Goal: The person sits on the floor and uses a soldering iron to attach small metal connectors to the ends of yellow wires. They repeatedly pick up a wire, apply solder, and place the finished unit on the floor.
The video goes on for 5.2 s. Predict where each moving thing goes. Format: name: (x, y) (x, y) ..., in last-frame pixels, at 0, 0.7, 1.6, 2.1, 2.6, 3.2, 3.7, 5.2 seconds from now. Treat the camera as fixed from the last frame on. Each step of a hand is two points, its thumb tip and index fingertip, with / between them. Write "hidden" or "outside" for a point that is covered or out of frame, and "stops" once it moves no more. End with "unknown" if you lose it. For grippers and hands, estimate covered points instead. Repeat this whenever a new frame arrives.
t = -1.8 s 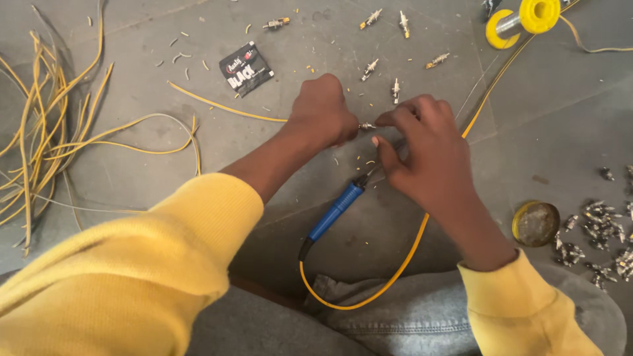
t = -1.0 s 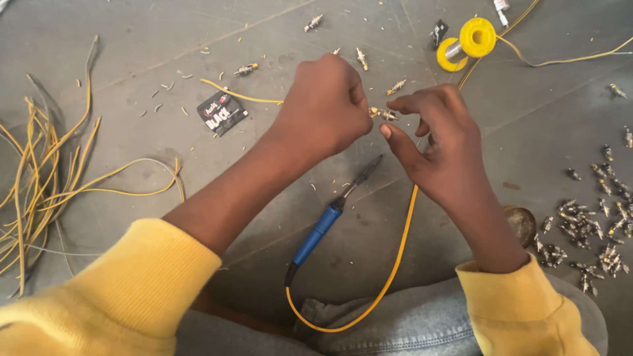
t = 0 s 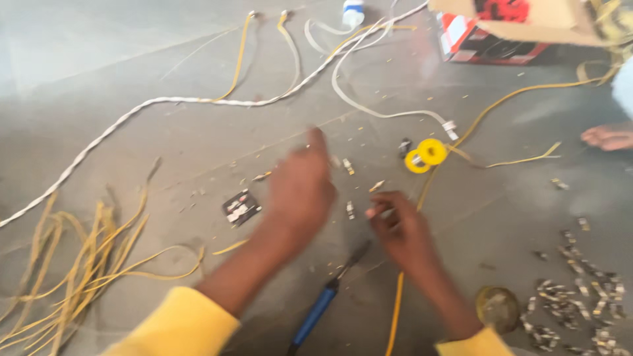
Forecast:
blue soldering iron: (324, 297) (324, 297) (324, 297) (324, 297) (324, 297) (324, 297) (324, 297) (355, 277)
yellow wire with metal connector: (240, 244) (301, 109) stops
short yellow wire: (163, 250) (163, 250) (217, 260) (196, 262) (300, 221) (291, 258) (282, 272) (280, 279)
left hand: (311, 174)/(307, 133) (222, 98)/(192, 64) (215, 249)/(221, 245) (208, 235)/(214, 230) (296, 230)/(300, 214) (307, 231)/(311, 220) (321, 228)/(316, 222) (311, 218)/(306, 214)
right hand: (370, 217)/(375, 199) (379, 219)/(381, 210) (441, 205)/(446, 205) (441, 202)/(442, 200) (370, 213)/(364, 200) (366, 214)/(360, 203) (351, 224)/(345, 214) (350, 299)/(343, 285)

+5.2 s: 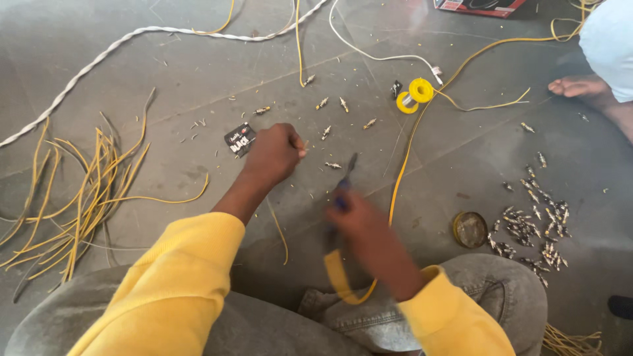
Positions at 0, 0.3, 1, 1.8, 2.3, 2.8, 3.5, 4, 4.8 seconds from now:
blue soldering iron: (342, 195) (487, 153) (436, 150) (443, 146) (436, 98) (430, 106) (418, 111) (418, 111) (439, 200)
short yellow wire: (270, 206) (264, 207) (261, 205) (253, 211) (264, 198) (264, 201) (266, 203) (266, 202) (266, 149)
left hand: (301, 149)/(296, 145) (291, 149)/(289, 148) (291, 153)/(292, 148) (299, 151)/(292, 145) (302, 144)/(304, 139) (310, 145)/(307, 143) (312, 149)/(308, 148) (309, 151)/(309, 149) (278, 85)/(277, 85)
right hand: (336, 219)/(330, 207) (497, 150)/(510, 145) (437, 128)/(444, 141) (455, 122)/(459, 135) (455, 68)/(458, 83) (449, 74)/(448, 93) (431, 79)/(435, 96) (430, 78)/(437, 96) (444, 202)/(449, 192)

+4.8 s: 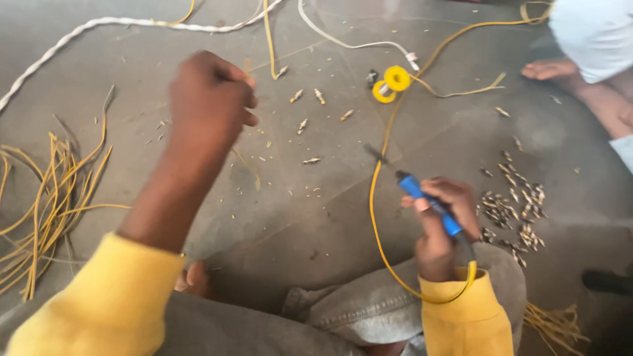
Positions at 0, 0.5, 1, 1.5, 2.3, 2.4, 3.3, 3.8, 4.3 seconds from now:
blue soldering iron: (419, 196) (470, 149) (459, 146) (452, 153) (461, 145) (461, 148) (420, 150) (403, 137) (405, 135)
short yellow wire: (235, 154) (216, 151) (222, 171) (217, 178) (211, 180) (213, 180) (225, 181) (239, 192) (239, 195)
left hand: (242, 85)/(241, 85) (219, 93)/(213, 92) (235, 102)/(224, 103) (236, 105)/(224, 107) (241, 110)/(228, 113) (240, 109)/(227, 112) (261, 133)/(253, 133) (276, 146)/(268, 149) (275, 152)/(266, 158)
right hand: (424, 198)/(428, 188) (468, 154)/(469, 143) (463, 152)/(462, 141) (454, 161)/(451, 147) (459, 153)/(460, 139) (459, 156)/(460, 143) (435, 140)/(435, 136) (415, 132)/(416, 128) (416, 129)/(416, 126)

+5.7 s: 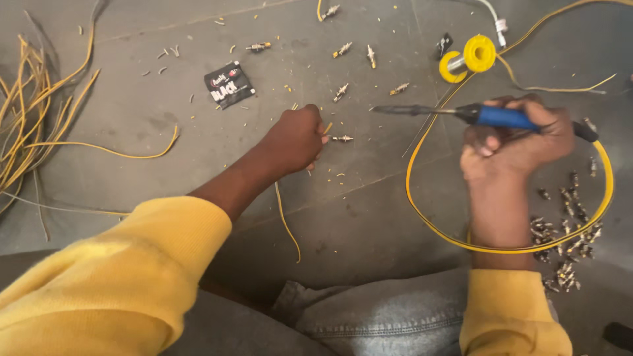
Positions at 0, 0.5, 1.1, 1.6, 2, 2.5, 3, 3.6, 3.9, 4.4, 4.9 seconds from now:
blue soldering iron: (490, 116) (475, 117) (455, 123) (439, 125) (434, 127) (448, 126) (429, 132) (416, 137) (402, 149) (397, 150) (396, 153)
short yellow wire: (277, 188) (276, 190) (279, 193) (281, 191) (280, 192) (279, 194) (280, 200) stops
left hand: (324, 136)/(314, 136) (326, 136)/(318, 139) (326, 137)/(321, 146) (326, 136)/(321, 145) (327, 138)/(321, 146) (322, 141)/(317, 149) (316, 139)/(314, 143) (316, 140)/(313, 143) (315, 142)/(312, 144) stops
right hand: (543, 105)/(522, 107) (526, 104)/(509, 110) (497, 110)/(486, 119) (470, 111)/(467, 111) (465, 113)/(463, 113) (485, 113)/(480, 117) (460, 119)/(458, 121) (444, 124)/(444, 124) (420, 137)/(417, 141) (417, 144)/(413, 143) (416, 147)/(414, 142)

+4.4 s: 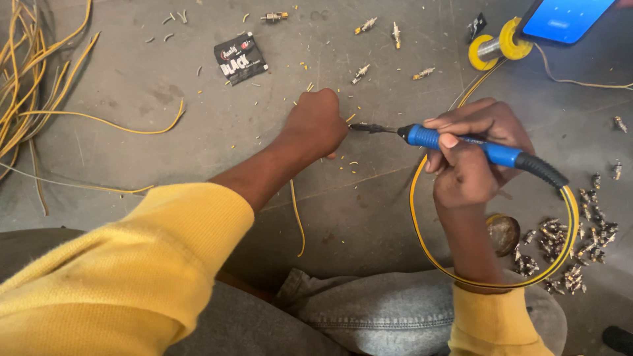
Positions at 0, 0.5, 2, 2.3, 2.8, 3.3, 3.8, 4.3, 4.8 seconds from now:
blue soldering iron: (445, 141) (445, 145) (355, 188) (344, 193) stops
right hand: (454, 133)/(449, 132) (453, 137)/(451, 131) (340, 234)/(339, 206) (356, 208)/(353, 180) (562, 70)/(610, 24) (564, 77)/(602, 37) (584, 67)/(615, 30) (526, 135)/(523, 122) (427, 121)/(427, 110)

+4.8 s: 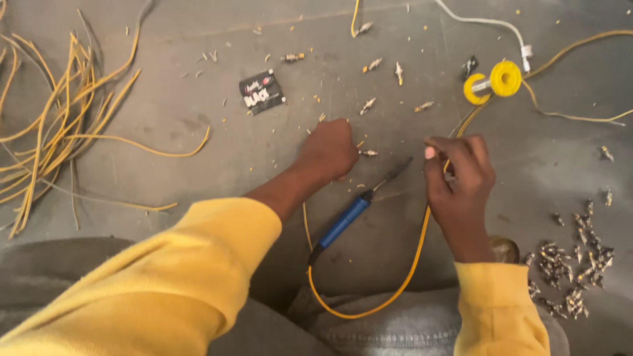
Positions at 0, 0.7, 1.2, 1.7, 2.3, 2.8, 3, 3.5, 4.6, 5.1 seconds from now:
blue soldering iron: (352, 215) (352, 215) (352, 215) (352, 215) (352, 215) (352, 215) (362, 209) (576, 181) (522, 179) (505, 157)
short yellow wire: (304, 209) (305, 209) (295, 204) (292, 208) (283, 228) (282, 230) (284, 229) (283, 221) (285, 219) (285, 215)
small metal connector: (368, 153) (367, 159) (367, 160) (362, 158) (363, 159) (365, 157) (366, 158) (365, 159) (363, 165) (362, 169)
left hand: (342, 158)/(341, 155) (348, 151)/(344, 150) (352, 163)/(354, 161) (353, 160)/(346, 163) (354, 161)/(337, 144) (352, 159)/(340, 143) (349, 161)/(340, 146) (345, 161)/(335, 151) (348, 167)/(344, 172) (346, 167)/(345, 173)
right hand: (428, 153)/(428, 143) (372, 165)/(372, 155) (372, 166)/(373, 158) (371, 165)/(372, 155) (369, 166)/(371, 157) (357, 247)/(340, 228) (352, 246)/(336, 231) outside/(603, 176) (570, 165)/(570, 167) (557, 147)/(553, 145)

